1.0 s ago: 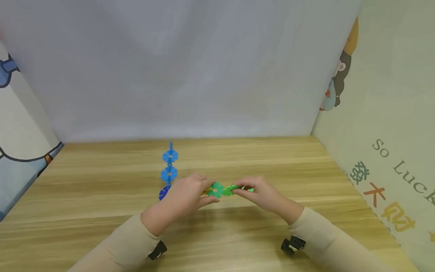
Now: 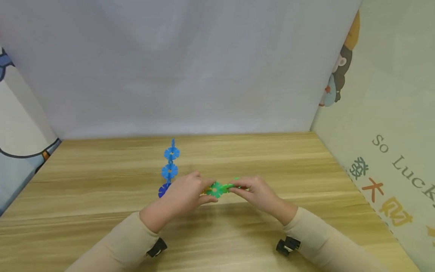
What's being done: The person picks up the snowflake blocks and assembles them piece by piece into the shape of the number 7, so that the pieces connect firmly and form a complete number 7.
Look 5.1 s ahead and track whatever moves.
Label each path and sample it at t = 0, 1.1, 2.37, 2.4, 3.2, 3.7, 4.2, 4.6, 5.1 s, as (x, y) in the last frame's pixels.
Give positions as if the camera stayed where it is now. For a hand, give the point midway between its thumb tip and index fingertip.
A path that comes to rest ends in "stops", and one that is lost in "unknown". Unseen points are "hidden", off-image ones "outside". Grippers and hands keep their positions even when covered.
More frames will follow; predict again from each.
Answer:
multicolored snowflake block assembly: (164, 191) (159, 192) (156, 194) (156, 194) (151, 193) (154, 190) (153, 186) (151, 180) (151, 180)
green snowflake block: (226, 187) (217, 187) (214, 189) (214, 188) (211, 190) (212, 188) (212, 186) (209, 185) (209, 182)
green snowflake block: hidden hidden (239, 183) (239, 183) (235, 179) (228, 188) (225, 186) (221, 185) (220, 183)
left hand: (213, 191) (210, 188) (208, 187) (208, 187) (204, 189) (208, 187) (208, 186) (205, 184) (205, 182)
right hand: (226, 188) (216, 187) (235, 180) (235, 180) (231, 175) (224, 181) (221, 179) (219, 178) (217, 176)

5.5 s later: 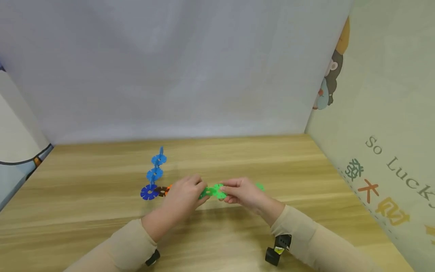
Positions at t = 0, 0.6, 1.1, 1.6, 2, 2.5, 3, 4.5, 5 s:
multicolored snowflake block assembly: (150, 193) (148, 193) (150, 198) (140, 206) (139, 206) (139, 204) (142, 205) (148, 201) (145, 199)
green snowflake block: (220, 192) (217, 193) (218, 194) (210, 199) (209, 200) (210, 199) (212, 200) (216, 198) (216, 200)
green snowflake block: (260, 188) (260, 188) (260, 188) (259, 190) (259, 191) (259, 188) (242, 189) (225, 195) (224, 198)
left hand: (205, 190) (204, 190) (212, 193) (207, 197) (207, 197) (208, 198) (209, 197) (214, 195) (213, 200)
right hand: (216, 183) (214, 185) (215, 188) (234, 180) (252, 181) (252, 188) (238, 186) (223, 194) (218, 193)

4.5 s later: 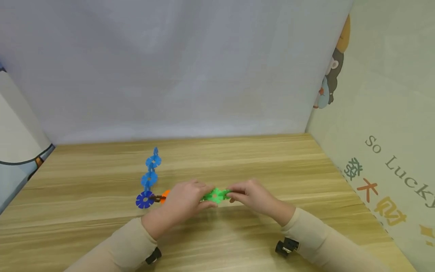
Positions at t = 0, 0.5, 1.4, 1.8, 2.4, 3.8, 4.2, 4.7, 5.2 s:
multicolored snowflake block assembly: (145, 199) (143, 197) (131, 207) (128, 202) (130, 203) (133, 202) (133, 203) (143, 166) (184, 120)
green snowflake block: (215, 196) (216, 198) (210, 200) (208, 201) (209, 198) hidden hidden hidden (213, 173)
green snowflake block: (225, 193) (224, 196) (217, 197) (214, 198) (217, 194) (215, 199) (215, 199) (212, 200) (216, 180)
green snowflake block: hidden hidden (250, 188) (246, 193) (229, 191) (225, 199) (225, 199) (223, 207) (223, 193)
left hand: (213, 193) (212, 198) (210, 197) (206, 194) (207, 194) (210, 196) (210, 197) (205, 190) (204, 168)
right hand: (223, 192) (217, 192) (243, 186) (240, 188) (225, 183) (221, 192) (220, 192) (211, 193) (215, 178)

